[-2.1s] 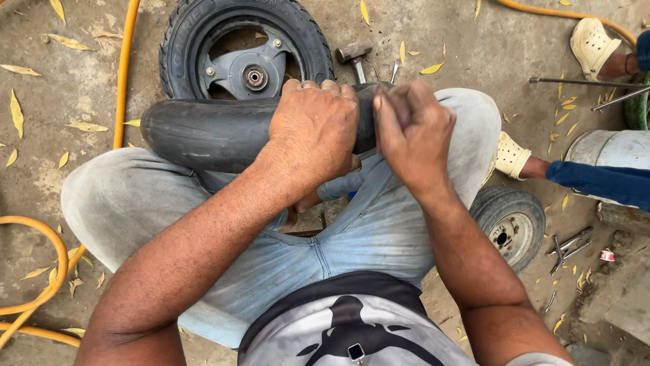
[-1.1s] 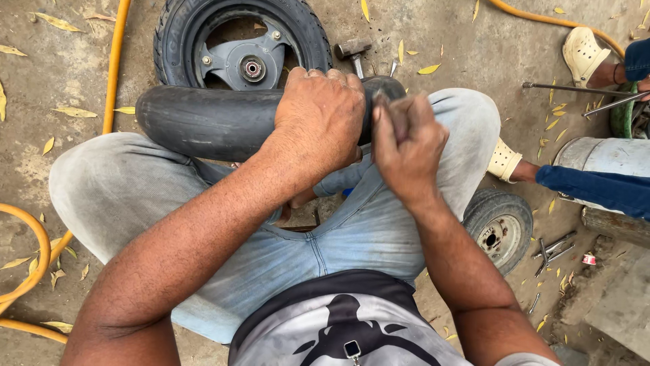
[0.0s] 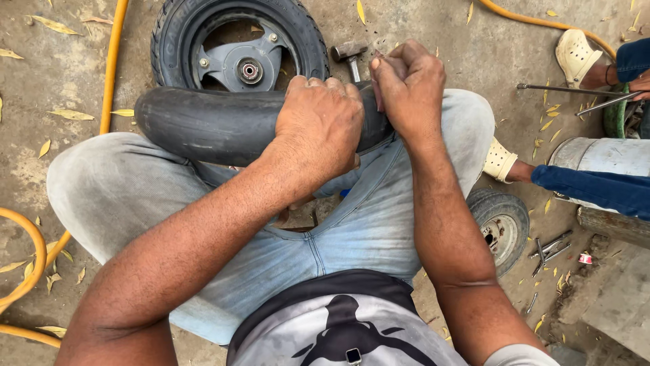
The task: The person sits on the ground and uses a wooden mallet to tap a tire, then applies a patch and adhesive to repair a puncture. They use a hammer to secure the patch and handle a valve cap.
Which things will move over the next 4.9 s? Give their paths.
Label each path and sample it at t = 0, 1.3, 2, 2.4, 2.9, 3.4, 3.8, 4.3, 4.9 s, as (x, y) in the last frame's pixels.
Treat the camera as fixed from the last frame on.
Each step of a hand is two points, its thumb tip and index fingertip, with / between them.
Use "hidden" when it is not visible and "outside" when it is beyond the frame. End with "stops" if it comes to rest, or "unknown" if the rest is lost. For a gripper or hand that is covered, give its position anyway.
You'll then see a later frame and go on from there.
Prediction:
folded maroon sandpaper: (386, 76) (389, 82) (397, 87) (396, 103) (376, 124) (393, 97) (367, 119) (384, 71) (376, 97)
right hand: (382, 70)/(390, 83) (380, 83)/(389, 95) (390, 82)/(401, 101) (384, 90)/(394, 103) (371, 114)/(383, 124) (380, 80)/(390, 92) (367, 93)/(376, 102) (373, 76)/(382, 87) (367, 89)/(378, 96)

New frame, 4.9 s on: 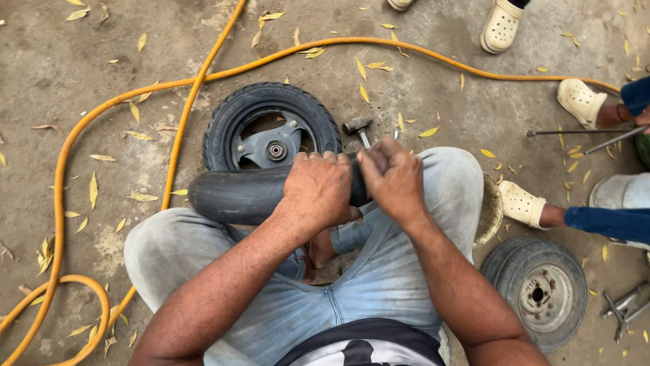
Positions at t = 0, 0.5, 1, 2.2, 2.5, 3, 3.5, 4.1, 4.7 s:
folded maroon sandpaper: (374, 162) (379, 167) (375, 159) (369, 185) (375, 177) (382, 161) (375, 192) (377, 166) (357, 144)
left hand: (355, 221)/(335, 171) (358, 216)/(337, 169) (358, 221)/(335, 170) (358, 206)/(335, 171) (354, 221)/(334, 175) (355, 220)/(333, 172) (355, 212)/(335, 173) (358, 224)/(335, 177) (359, 224)/(336, 176)
right hand: (365, 157)/(375, 161) (365, 152)/(376, 157) (364, 154)/(374, 159) (361, 166)/(371, 168) (367, 162)/(377, 170) (372, 164)/(382, 172) (369, 171)/(381, 176) (368, 156)/(377, 165) (358, 153)/(365, 161)

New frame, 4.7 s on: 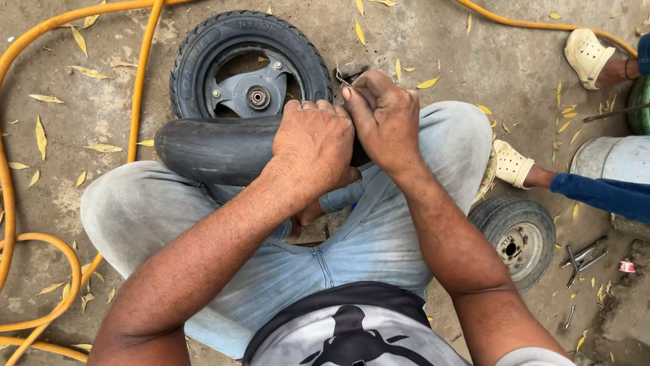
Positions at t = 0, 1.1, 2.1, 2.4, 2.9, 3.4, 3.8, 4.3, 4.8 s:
folded maroon sandpaper: (355, 91) (363, 95) (371, 112) (369, 142) (358, 95) (368, 132) (373, 135) (371, 135) (375, 101)
right hand: (355, 103)/(364, 112) (352, 99)/(362, 106) (361, 114)/(368, 118) (358, 125)/(366, 128) (357, 103)/(365, 113) (356, 121)/(364, 124) (361, 122)/(371, 126) (363, 125)/(370, 130) (374, 109)/(380, 122)

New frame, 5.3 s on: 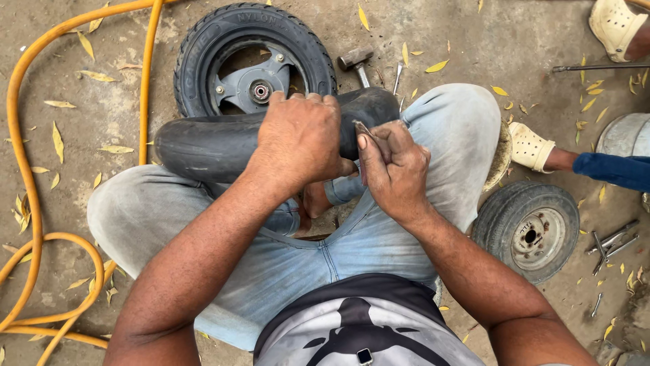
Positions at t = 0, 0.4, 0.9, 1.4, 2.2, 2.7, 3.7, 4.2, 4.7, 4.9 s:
folded maroon sandpaper: (372, 139) (363, 115) (374, 108) (372, 105) (383, 114) (377, 124) (384, 116) (376, 132) (383, 101) (370, 136)
left hand: (351, 172)/(321, 119) (353, 174)/(321, 119) (352, 180)/(323, 122) (356, 177)/(325, 123) (352, 176)/(323, 121) (347, 176)/(323, 119) (351, 167)/(325, 115) (350, 159)/(326, 114) (348, 169)/(325, 118) (349, 169)/(326, 120)
right hand: (365, 111)/(373, 121) (354, 93)/(364, 104) (363, 97)/(373, 110) (367, 92)/(374, 109) (373, 103)/(383, 116) (368, 111)/(378, 124) (374, 110)/(383, 124) (362, 113)/(376, 125) (374, 98)/(384, 113) (368, 110)/(373, 120)

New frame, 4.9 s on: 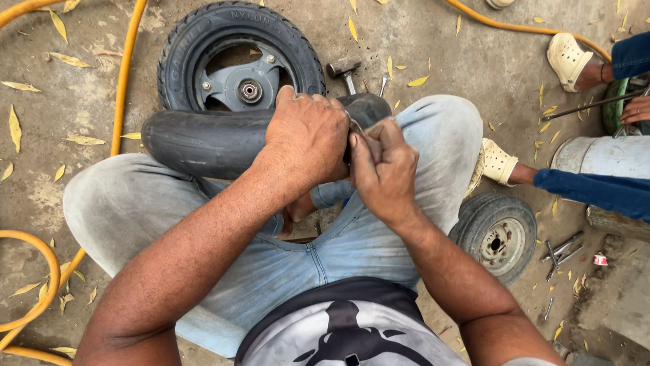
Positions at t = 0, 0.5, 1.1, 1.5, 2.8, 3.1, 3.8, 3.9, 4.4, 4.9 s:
black rubber inner tube: (256, 141) (256, 142) (249, 142) (261, 132) (244, 108) (179, 94) (247, 103) (257, 106) (257, 144) (287, 109)
folded maroon sandpaper: (365, 140) (369, 95) (372, 112) (440, 86) (458, 159) hidden hidden hidden hidden hidden
left hand: (342, 171)/(322, 122) (343, 178)/(320, 125) (343, 174)/(318, 122) (316, 188)/(293, 127) (156, 88)/(161, 95) (42, 67)/(65, 80) (155, 64)/(154, 73) (169, 72)/(168, 73) (245, 79)/(228, 79) (331, 63)/(322, 2)
right hand: (364, 115)/(368, 125) (360, 86)/(372, 104) (357, 99)/(368, 109) (445, 75)/(448, 96) (464, 145)/(464, 155) (412, 164)/(414, 153) (416, 143)/(417, 139) (411, 140)/(412, 138) (438, 139)/(442, 133) (414, 2)/outside

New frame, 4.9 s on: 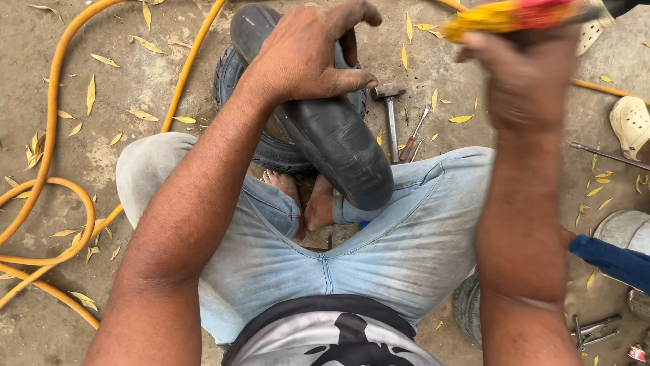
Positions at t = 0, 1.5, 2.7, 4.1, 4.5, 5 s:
yellow and red adhesive tube: (513, 16) (366, 45) (355, 45) (361, 64) (405, 19) (368, 20)
left hand: (369, 81)/(372, 22) (354, 65)/(354, 40) (342, 43)/outside (343, 36)/(333, 29) (337, 34)/(336, 30) (337, 40)/(322, 23)
right hand: (462, 34)/(498, 5) (413, 17)/(418, 45) (361, 68)/(364, 63) (356, 84)/(356, 72) (386, 35)/(388, 37) (353, 92)/(352, 62)

